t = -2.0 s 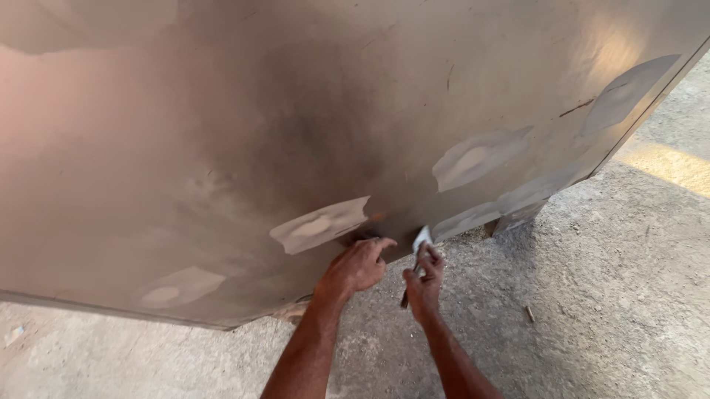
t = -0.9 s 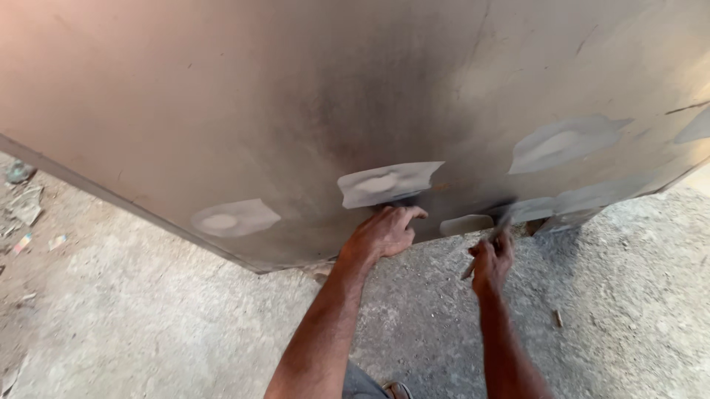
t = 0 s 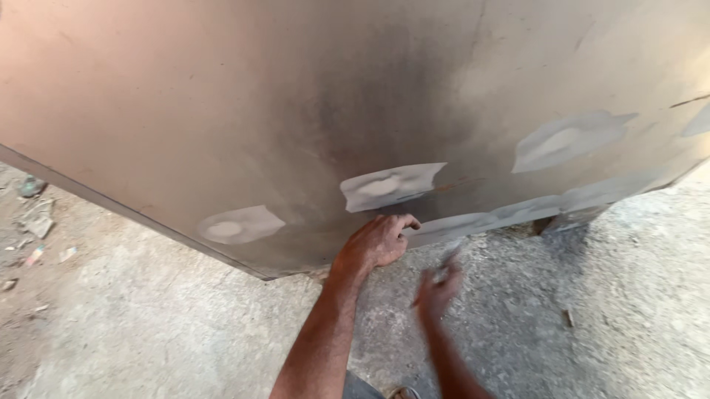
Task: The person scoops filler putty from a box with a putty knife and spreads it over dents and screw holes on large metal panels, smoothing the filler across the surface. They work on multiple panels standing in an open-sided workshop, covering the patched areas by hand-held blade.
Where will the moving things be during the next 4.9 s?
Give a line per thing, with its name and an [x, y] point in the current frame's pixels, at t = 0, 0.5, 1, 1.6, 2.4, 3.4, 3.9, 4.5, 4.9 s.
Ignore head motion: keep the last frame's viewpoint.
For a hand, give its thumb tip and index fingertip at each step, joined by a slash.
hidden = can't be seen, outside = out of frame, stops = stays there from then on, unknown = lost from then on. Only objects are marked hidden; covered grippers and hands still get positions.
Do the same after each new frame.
wide T-shaped putty knife: [446, 264] [407, 238] [430, 259] [376, 281] [381, 286] [376, 235] [401, 232] [307, 257] [384, 250]
left hand: [399, 238]/[418, 222] [397, 225]/[417, 209] [422, 226]/[442, 214] [363, 220]/[377, 210] [326, 237]/[348, 230] [269, 236]/[291, 225] [277, 243]/[299, 230] [246, 257]/[270, 238] [262, 252]/[284, 236]
right hand: [427, 262]/[448, 251] [394, 248]/[406, 222] [415, 262]/[428, 247] [378, 271]/[389, 268] [370, 293]/[392, 278] [349, 233]/[391, 220] [383, 258]/[405, 227] [274, 259]/[309, 234] [368, 263]/[393, 240]

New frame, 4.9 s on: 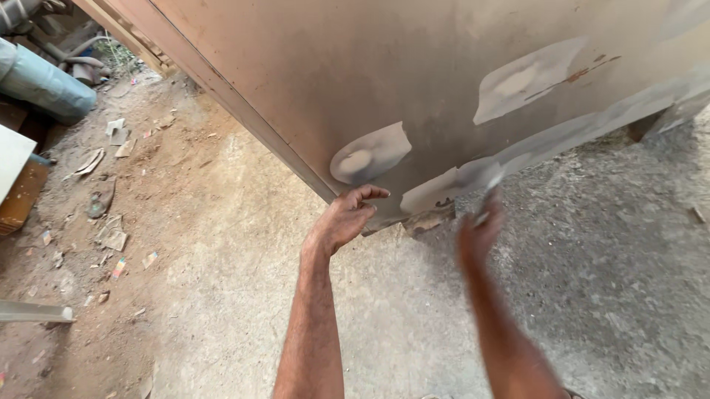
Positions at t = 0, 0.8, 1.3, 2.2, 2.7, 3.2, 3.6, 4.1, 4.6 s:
wide T-shaped putty knife: [486, 194] [441, 219] [428, 209] [461, 188] [398, 221] [418, 255] [564, 145] [452, 174] hidden
left hand: [369, 214]/[385, 195] [371, 202]/[385, 183] [357, 215]/[369, 196] [375, 209]/[391, 188] [369, 214]/[388, 198] [435, 194]/[455, 174] [448, 132]/[420, 144] [490, 17]/[402, 54] unknown
right hand: [470, 211]/[496, 180] [423, 222]/[438, 201] [389, 216]/[429, 193] [447, 211]/[464, 179] [383, 241]/[398, 201] [416, 257]/[407, 234] [597, 184]/[571, 137] [510, 16]/[419, 32] unknown

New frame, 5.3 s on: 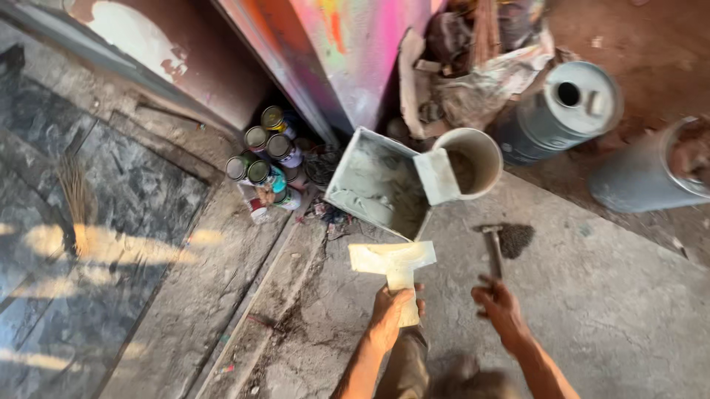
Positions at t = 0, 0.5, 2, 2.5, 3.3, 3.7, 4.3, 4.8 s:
wide T-shaped putty knife: [397, 268] [395, 242] [393, 218] [393, 214] [399, 225] [417, 212] [412, 212] [396, 234]
flat rectangular scraper plate: [437, 176] [434, 178] [384, 182] [402, 186] [436, 201] [458, 218] [459, 217] [438, 182]
left hand: [410, 294]/[413, 283] [405, 258]/[408, 258] [398, 238]/[403, 230] [405, 231]/[408, 228] [412, 238]/[416, 239] [425, 226]/[427, 227] [409, 237]/[398, 211] [400, 241]/[402, 247]
right hand: [474, 288]/[477, 275] [432, 197]/[461, 172] [402, 203]/[403, 195] [412, 204]/[417, 207] [439, 198]/[453, 198] [467, 216]/[466, 218] [485, 232]/[465, 219] [441, 178]/[445, 159]

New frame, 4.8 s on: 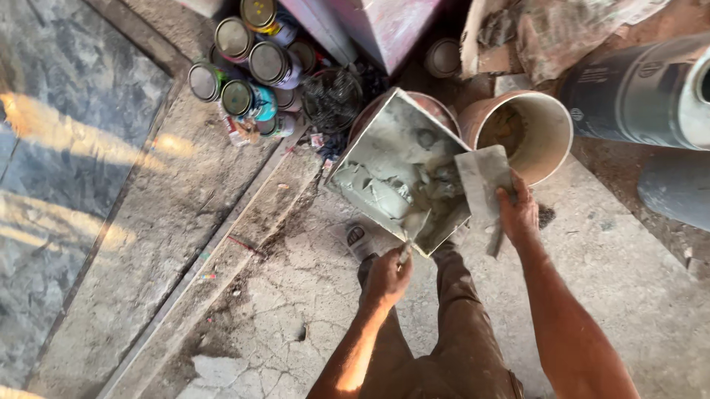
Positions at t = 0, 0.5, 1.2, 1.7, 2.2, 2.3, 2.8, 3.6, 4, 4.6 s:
wide T-shaped putty knife: [410, 235] [426, 219] [381, 212] [389, 209] [455, 258] [476, 285] outside hidden hidden hidden
left hand: [413, 249]/[413, 251] [411, 231]/[428, 238] [312, 210]/[335, 201] [307, 208]/[338, 198] [306, 231]/[336, 231] [332, 248]/[350, 248] [564, 314]/[545, 310] outside outside unknown
right hand: [491, 181]/[506, 152] [427, 241]/[418, 213] [361, 215]/[361, 194] [385, 215]/[377, 204] [479, 271]/[455, 240] [503, 308]/[477, 280] outside outside outside unknown

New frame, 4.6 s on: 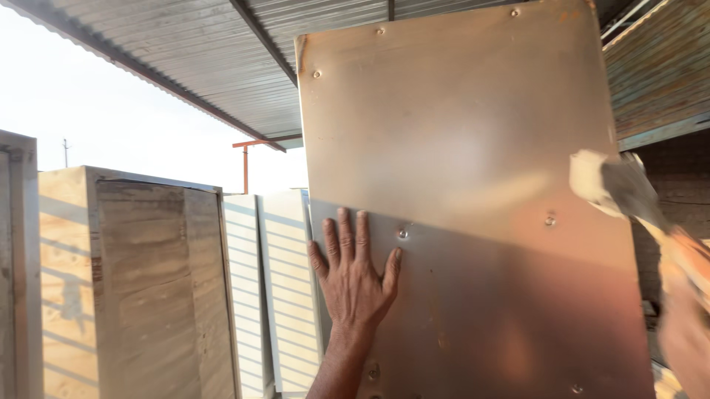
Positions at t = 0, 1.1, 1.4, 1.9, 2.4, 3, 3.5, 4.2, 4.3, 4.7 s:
wide T-shaped putty knife: [632, 199] outside outside outside outside hidden outside hidden hidden hidden
left hand: [393, 250]/[358, 212] [566, 186]/[522, 131] [571, 140]/[520, 85] outside outside/[620, 96] outside outside outside outside unknown
right hand: [596, 278]/[593, 245] outside outside outside outside outside outside unknown

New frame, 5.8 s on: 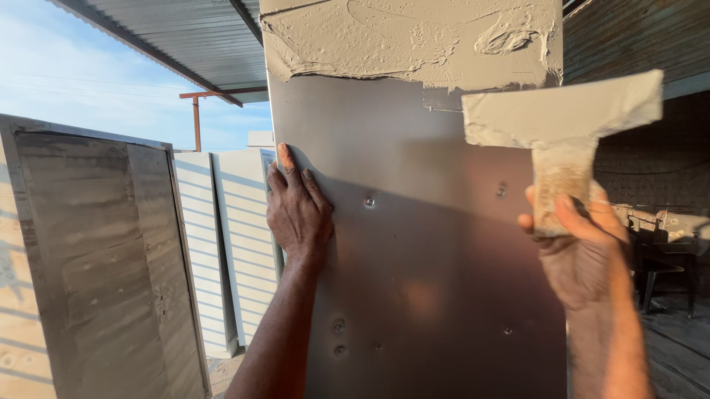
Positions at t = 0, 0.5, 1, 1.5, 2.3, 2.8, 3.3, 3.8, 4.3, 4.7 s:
wide T-shaped putty knife: [564, 133] [452, 121] [432, 206] [204, 10] [231, 23] [203, 23] [242, 24] [204, 33] [269, 34] [396, 23]
left hand: [307, 170]/[279, 146] [261, 176]/[231, 145] [248, 166]/[231, 162] [217, 118]/[228, 130] [211, 124]/[226, 141] [211, 123]/[228, 144] [213, 124]/[228, 147] [212, 125]/[228, 148] [221, 127]/[234, 149] [229, 125]/[243, 140]
right hand: [562, 200]/[558, 171] [484, 182]/[477, 151] [454, 221]/[423, 216] [238, 9]/[213, 31] [263, 31]/[241, 39] [242, 32]/[216, 42] [274, 26]/[245, 34] [230, 29]/[208, 38] [305, 38]/[269, 43] [431, 27]/[395, 33]

